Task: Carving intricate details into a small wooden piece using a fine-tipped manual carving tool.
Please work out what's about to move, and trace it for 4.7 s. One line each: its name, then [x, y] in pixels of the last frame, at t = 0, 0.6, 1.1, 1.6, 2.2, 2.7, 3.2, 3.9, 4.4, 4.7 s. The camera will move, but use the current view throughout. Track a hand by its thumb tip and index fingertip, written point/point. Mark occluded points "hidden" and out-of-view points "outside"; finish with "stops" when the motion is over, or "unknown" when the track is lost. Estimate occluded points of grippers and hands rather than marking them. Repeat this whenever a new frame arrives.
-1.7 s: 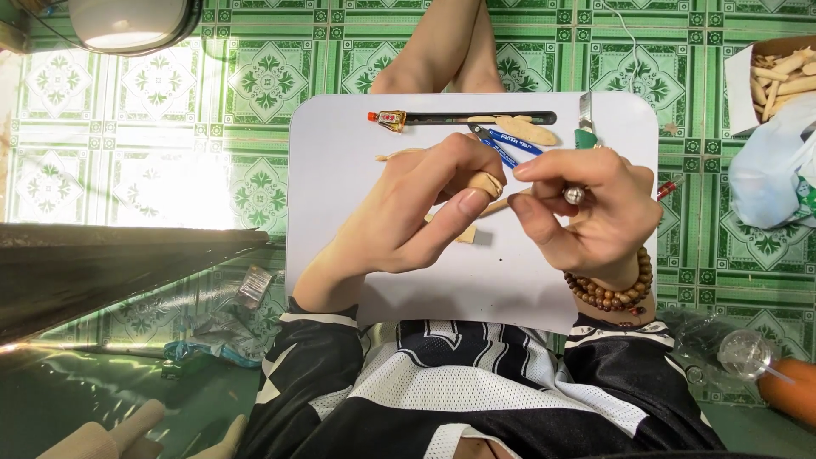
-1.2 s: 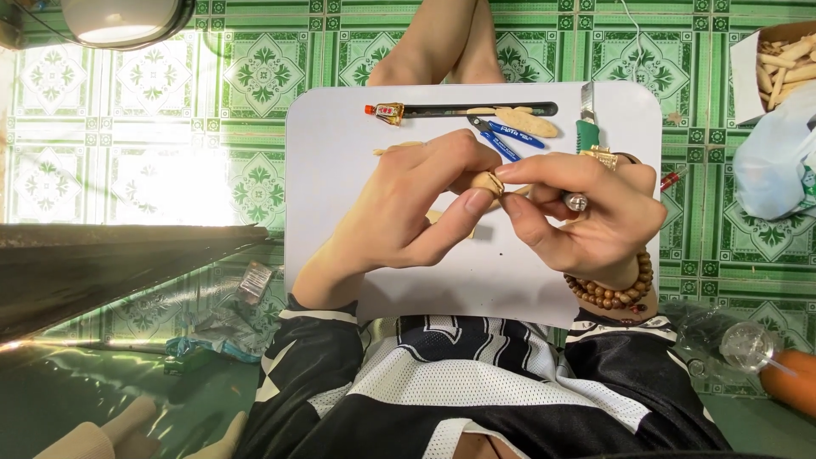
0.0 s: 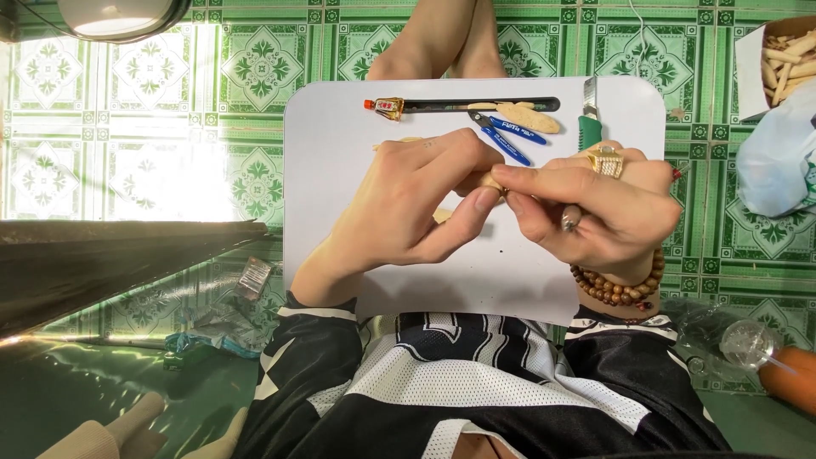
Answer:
small carved wooden piece: [491, 182] [485, 177] [489, 182] [483, 178] [486, 192] [460, 200] [481, 196] [465, 212] stops
black-handled fine carving knife: [573, 214] [565, 231] [574, 230] [569, 231] [585, 213] [675, 399] [632, 318] [584, 228] [545, 218] [542, 217]
left hand: [491, 184]/[482, 182] [486, 179]/[479, 174] [483, 180]/[485, 182] [481, 181]/[480, 182] [477, 183]/[483, 199] [490, 228]/[467, 206] [495, 223]/[489, 202] [503, 259]/[483, 215] [510, 249]/[478, 200] [510, 243]/[479, 198]
right hand: [519, 178]/[504, 166] [505, 186]/[498, 163] [507, 189]/[503, 164] [499, 190]/[498, 168] [525, 204]/[512, 166] [657, 438]/[590, 455] [671, 442]/[607, 411] [598, 241]/[550, 212] [539, 225]/[522, 194] [534, 225]/[521, 191]

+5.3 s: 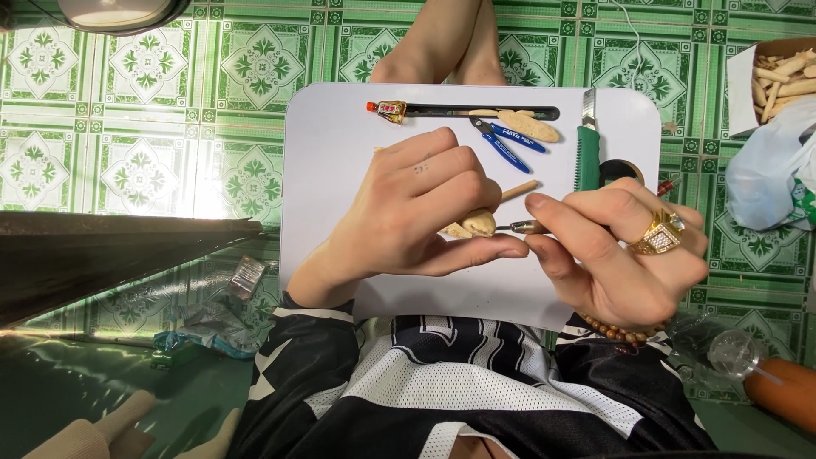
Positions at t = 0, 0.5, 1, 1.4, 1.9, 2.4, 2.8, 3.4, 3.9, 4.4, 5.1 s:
small carved wooden piece: [476, 221] [483, 199] [477, 172] [480, 162] [454, 172] [463, 165] [463, 164] [477, 160] [445, 185] [457, 172] [458, 174]
black-handled fine carving knife: [546, 227] [546, 205] [540, 191] [541, 181] [626, 136] [539, 194] [524, 179] [529, 172] [599, 140] [536, 194] [528, 195]
left hand: [523, 248]/[484, 206] [524, 222]/[479, 173] [535, 200]/[470, 132] [531, 192]/[461, 143] [532, 204]/[434, 157] [528, 219]/[457, 158] [524, 196]/[448, 167] [536, 183]/[456, 144] [529, 162]/[428, 166] [520, 254]/[454, 174] [528, 246]/[453, 175]
right hand: [540, 239]/[534, 192] [548, 216]/[545, 167] [534, 198]/[535, 160] [546, 187]/[553, 147] [638, 130]/[635, 112] [535, 202]/[538, 168] [527, 179]/[520, 156] [547, 164]/[530, 149] [592, 131]/[601, 127] [543, 199]/[533, 166] [542, 186]/[525, 165]

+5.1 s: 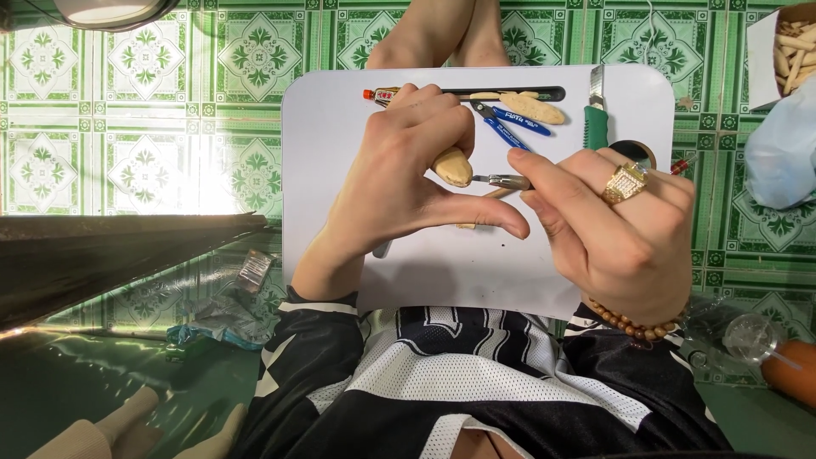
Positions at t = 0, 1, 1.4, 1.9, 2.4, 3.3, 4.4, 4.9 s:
small carved wooden piece: [450, 164] [453, 170] [457, 167] [456, 160] [424, 174] [448, 174] [456, 170] [458, 172]
black-handled fine carving knife: [525, 184] [529, 188] [521, 173] [518, 169] [620, 139] [526, 195] [519, 179] [525, 179]
left hand: [526, 237]/[445, 165] [524, 239]/[443, 167] [523, 186]/[450, 163] [512, 183]/[455, 152] [514, 194]/[421, 159] [521, 240]/[452, 175] [522, 194]/[449, 165] [529, 198]/[444, 162]
right hand: [540, 174]/[521, 151] [532, 200]/[524, 154] [534, 165]/[515, 140] [520, 160]/[514, 144] [614, 157]/[626, 119] [519, 208]/[519, 160] [543, 168]/[513, 151] [538, 167]/[512, 159]

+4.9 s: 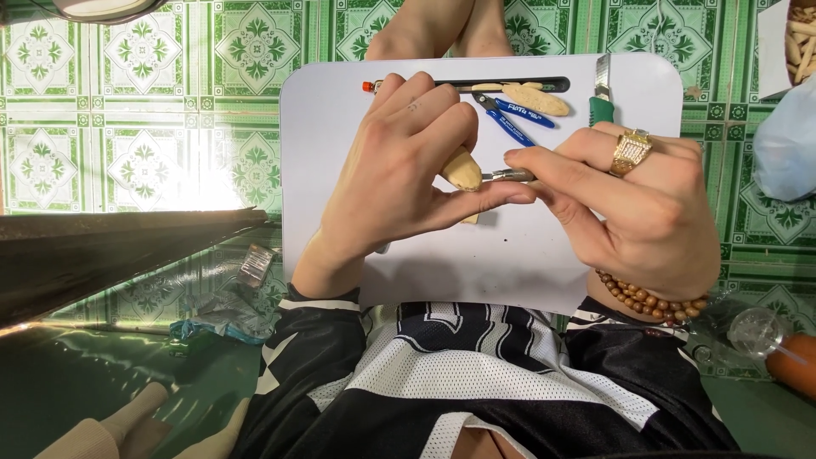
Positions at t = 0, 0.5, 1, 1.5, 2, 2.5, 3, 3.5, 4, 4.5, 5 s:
small carved wooden piece: [460, 168] [463, 171] [458, 176] [405, 138] [418, 184] [414, 201] [366, 178] [458, 200] [459, 196] [465, 192] [451, 203]
black-handled fine carving knife: [529, 175] [533, 178] [537, 180] [592, 150] [514, 165] [493, 192] [694, 181] [725, 239] [679, 271] [651, 268] [633, 254]
left hand: [533, 196]/[445, 158] [536, 199]/[447, 157] [532, 204]/[446, 159] [465, 123]/[412, 135] [502, 182]/[504, 153] [490, 216]/[497, 188] [418, 180]/[428, 161] [481, 227]/[486, 198] [496, 263]/[472, 199] [507, 250]/[467, 198] [520, 257]/[448, 194]
right hand: [543, 163]/[516, 155] [538, 172]/[521, 147] [535, 182]/[526, 161] [594, 165]/[590, 130] [506, 175]/[519, 146] [490, 207]/[476, 203] [737, 177]/[695, 141] [672, 239]/[635, 198] [667, 277]/[607, 224] [615, 265]/[583, 230] [589, 234]/[548, 223]

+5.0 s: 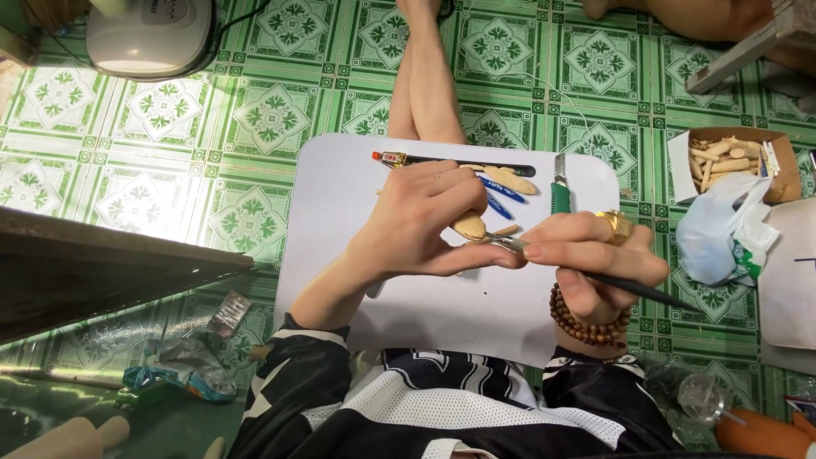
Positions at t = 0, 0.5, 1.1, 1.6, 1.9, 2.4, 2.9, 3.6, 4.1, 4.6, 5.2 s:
small carved wooden piece: [468, 224] [475, 222] [476, 213] [458, 199] [470, 210] [476, 216] [474, 219] [450, 194] [505, 207] [499, 203] [500, 218]
black-handled fine carving knife: [597, 274] [603, 272] [596, 274] [641, 293] [613, 284] [607, 278] [597, 274] [628, 307] [619, 266] [609, 270] [614, 281]
left hand: [519, 266]/[465, 219] [526, 263]/[465, 207] [533, 258]/[463, 199] [522, 248]/[450, 192] [526, 271]/[459, 204] [526, 270]/[463, 209] [527, 262]/[463, 212] [512, 234]/[450, 192] [518, 212]/[520, 188] [506, 202]/[511, 189] [493, 209]/[512, 201]
right hand: [564, 260]/[535, 252] [571, 251]/[539, 239] [575, 254]/[543, 241] [624, 263]/[590, 239] [589, 271]/[564, 249] [586, 266]/[552, 253] [565, 254]/[538, 241] [585, 255]/[566, 256] [577, 246]/[566, 226] [567, 233]/[549, 225] [573, 255]/[555, 241]

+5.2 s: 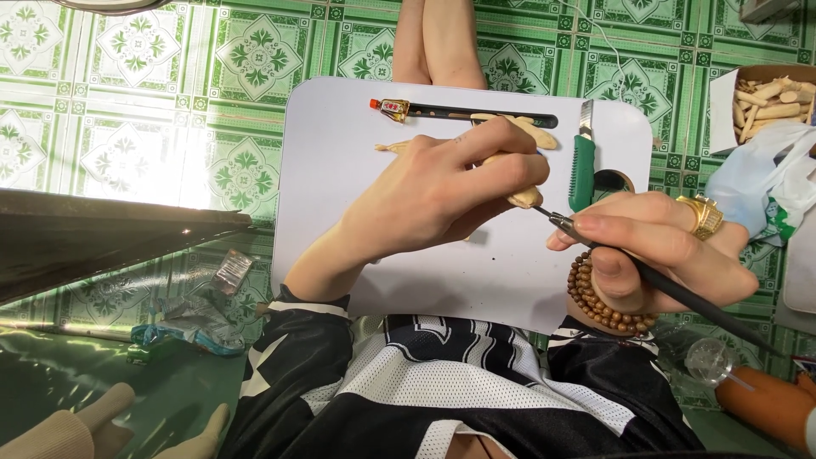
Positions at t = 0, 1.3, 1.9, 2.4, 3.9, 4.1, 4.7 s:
small carved wooden piece: [516, 190] [497, 176] [490, 185] stops
black-handled fine carving knife: [653, 277] [622, 272] [604, 305] [619, 288] [615, 305] [607, 300] [613, 265]
left hand: [508, 178]/[532, 171] [548, 235]/[512, 163] [546, 243]/[503, 165] [534, 288]/[489, 180] [536, 292]/[484, 179] [540, 286]/[485, 176] [543, 248]/[490, 168]
right hand: [605, 244]/[582, 222] [565, 220]/[551, 206] [567, 255]/[561, 227] [564, 249]/[548, 230] [567, 264]/[556, 237] [559, 261]/[544, 239] [553, 231]/[534, 214]

